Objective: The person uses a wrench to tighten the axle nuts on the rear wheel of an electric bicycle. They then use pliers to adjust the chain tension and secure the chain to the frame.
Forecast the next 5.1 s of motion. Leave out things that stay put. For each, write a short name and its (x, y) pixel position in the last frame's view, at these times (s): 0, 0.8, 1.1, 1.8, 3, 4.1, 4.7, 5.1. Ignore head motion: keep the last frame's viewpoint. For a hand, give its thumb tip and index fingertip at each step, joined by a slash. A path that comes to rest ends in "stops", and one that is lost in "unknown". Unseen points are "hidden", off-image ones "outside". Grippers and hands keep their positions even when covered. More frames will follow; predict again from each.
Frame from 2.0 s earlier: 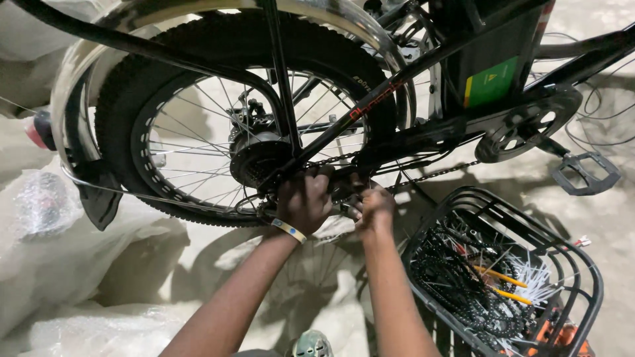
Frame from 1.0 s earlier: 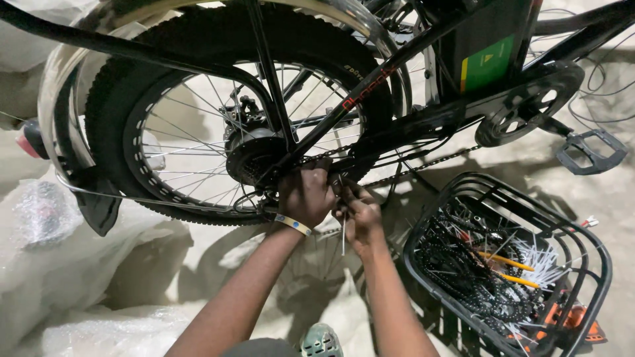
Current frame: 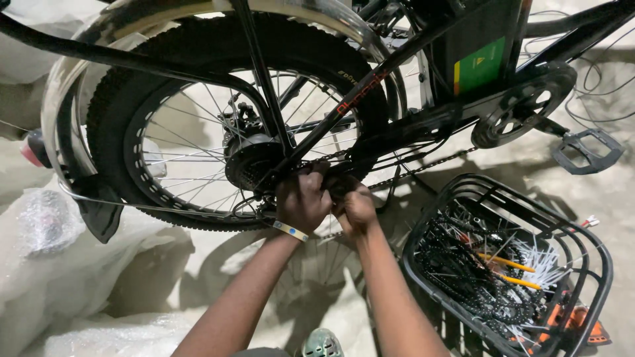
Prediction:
white zip tie: (332, 203) (332, 184) (330, 185) (328, 180) (331, 184) (340, 193) (334, 191) (334, 191)
left hand: (320, 190)/(318, 185) (304, 185)/(315, 199) (305, 186)/(312, 198) (303, 180)/(313, 184) (312, 196)/(313, 186) (308, 183)/(317, 178) (307, 185)/(312, 180) (309, 190)/(312, 180)
right hand: (334, 195)/(331, 182) (343, 182)/(350, 170) (339, 180)/(344, 175) (335, 179)/(340, 177) (336, 197)/(347, 184) (351, 219)/(351, 212) (361, 161)/(375, 163) (357, 173)/(367, 167)

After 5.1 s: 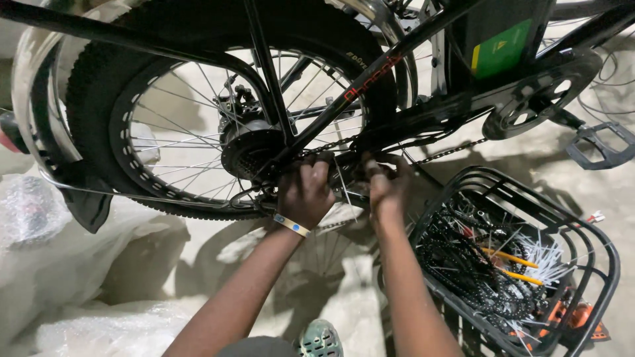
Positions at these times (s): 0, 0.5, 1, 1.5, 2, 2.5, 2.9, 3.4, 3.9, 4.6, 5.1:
white zip tie: (342, 183) (338, 179) (340, 176) (339, 176) (341, 173) (365, 186) stops
left hand: (319, 182)/(323, 172) (318, 181)/(322, 176) (317, 183)/(322, 182) (323, 185)/(322, 180) (326, 181)/(328, 182) (327, 182)/(338, 169) (332, 191)/(347, 182) (410, 207)/(406, 199) (416, 227)/(407, 223) (404, 203)/(406, 186) (399, 182)/(386, 179)
right hand: (369, 166)/(380, 159) (349, 194)/(359, 174) (349, 189)/(357, 177) (352, 178)/(363, 177) (357, 187)/(360, 179) (412, 167)/(412, 162) (421, 155)/(425, 136) (489, 200)/(499, 181) (504, 274)/(508, 260) (481, 243)/(485, 240) (548, 196)/(540, 190)

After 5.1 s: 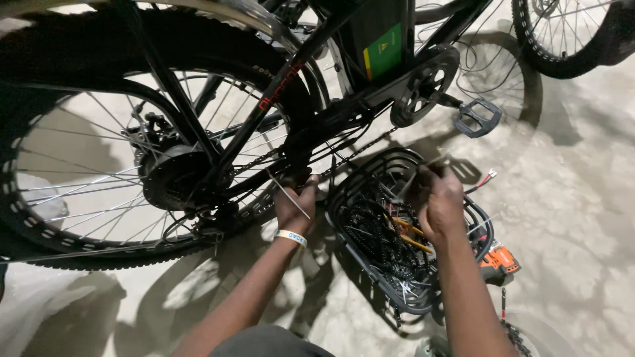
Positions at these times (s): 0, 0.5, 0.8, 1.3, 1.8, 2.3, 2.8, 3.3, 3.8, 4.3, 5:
white zip tie: (422, 171) (337, 155) (338, 149) (343, 145) (348, 141) (335, 149) (322, 154) hidden hidden hidden (326, 147)
left hand: (316, 182)/(306, 182) (314, 190)/(310, 190) (331, 188)/(317, 160) (324, 156)/(326, 162) (311, 163)/(307, 173) (310, 164)/(310, 170) (308, 162)/(305, 169) (324, 146)/(317, 142) (337, 139)/(327, 154) (329, 147)/(323, 148) (328, 156)/(326, 149)
right hand: (428, 165)/(423, 162) (351, 141)/(343, 143) (348, 129)/(344, 139) (349, 130)/(366, 116) (345, 125)/(359, 120) (346, 156)/(341, 160) (326, 164)/(324, 158) (328, 165)/(327, 151) (335, 160)/(331, 151) (334, 154)/(330, 152) (345, 157)/(336, 150)

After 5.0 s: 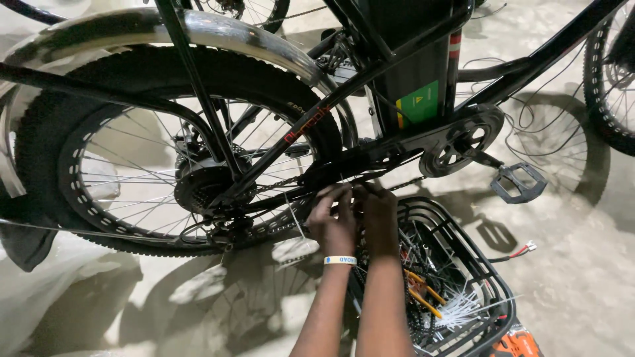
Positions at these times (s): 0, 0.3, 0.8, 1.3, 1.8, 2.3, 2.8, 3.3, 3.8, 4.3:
white zip tie: (349, 182) (346, 184) (351, 197) (352, 192) (351, 186) (348, 186) (358, 186) (354, 184) (350, 186) (353, 181)
left hand: (348, 193)/(347, 186) (337, 193)/(338, 195) (352, 189)/(348, 195) (349, 186)/(343, 187) (351, 186)/(342, 188) (352, 186)/(343, 187) (351, 188)/(341, 190) (339, 193)/(328, 195) stops
right hand: (366, 194)/(359, 185) (360, 190)/(362, 185) (354, 197)/(357, 188) (372, 217)/(367, 192) (364, 207)/(362, 193) (359, 206)/(356, 192) (363, 209)/(361, 193) (372, 191)/(383, 205) (365, 190)/(358, 195) (360, 192)/(359, 188)

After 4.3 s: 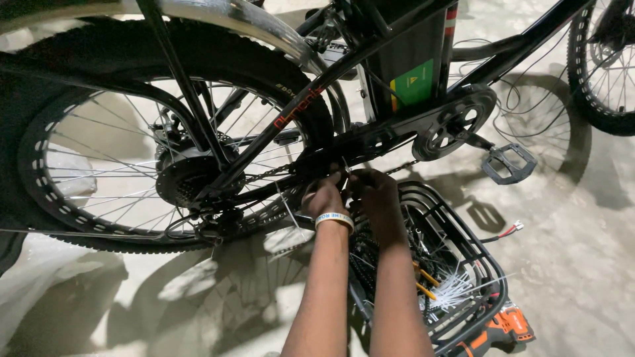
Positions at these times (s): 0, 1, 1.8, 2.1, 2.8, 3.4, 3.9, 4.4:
white zip tie: (346, 169) (346, 172) (348, 170) (348, 170) (347, 179) (344, 170) (350, 174) (320, 163)
left hand: (329, 179)/(322, 182) (332, 175)/(324, 177) (334, 178)/(323, 181) (334, 176)/(325, 182) (333, 172)/(326, 179) (344, 170)/(330, 175) (340, 174)/(340, 181) (343, 171)/(349, 173)
right hand: (353, 179)/(352, 176) (357, 179)/(357, 180) (355, 184)/(364, 186) (356, 181)/(371, 188) (358, 190)/(358, 181) (352, 183)/(351, 161) (351, 177)/(361, 175) (403, 228)/(407, 221)

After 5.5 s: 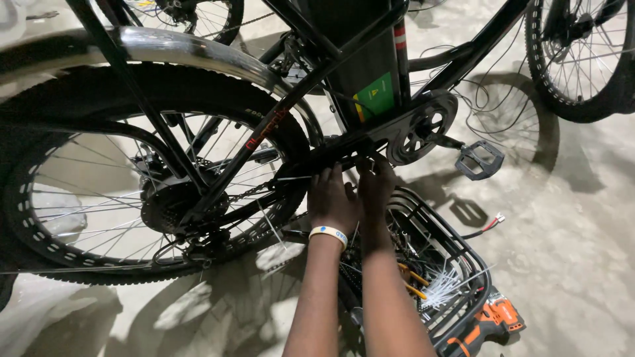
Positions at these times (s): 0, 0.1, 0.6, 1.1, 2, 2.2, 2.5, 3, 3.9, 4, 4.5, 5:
white zip tie: (372, 166) (370, 168) (370, 160) hidden hidden hidden (355, 182) (357, 181) (361, 179) (369, 176) (388, 191) (406, 183)
left hand: (348, 189)/(343, 170) (351, 188)/(343, 167) (354, 183)/(343, 167) (347, 177)/(346, 166) (335, 108)/(321, 100) (337, 125)/(328, 106) (324, 147)/(327, 128) (345, 182)/(339, 164) (347, 178)/(339, 165) (345, 176)/(337, 166) (377, 182)/(366, 185) (363, 170)/(359, 164)
right hand: (360, 164)/(366, 154) (361, 162)/(366, 153) (357, 154)/(359, 152) (368, 146)/(369, 143) (349, 158)/(351, 159) (348, 163)/(353, 161) (378, 184)/(373, 170) (358, 158)/(360, 160) (365, 167)/(366, 157) (389, 173)/(392, 162) (438, 181)/(430, 174) (386, 174)/(383, 174)

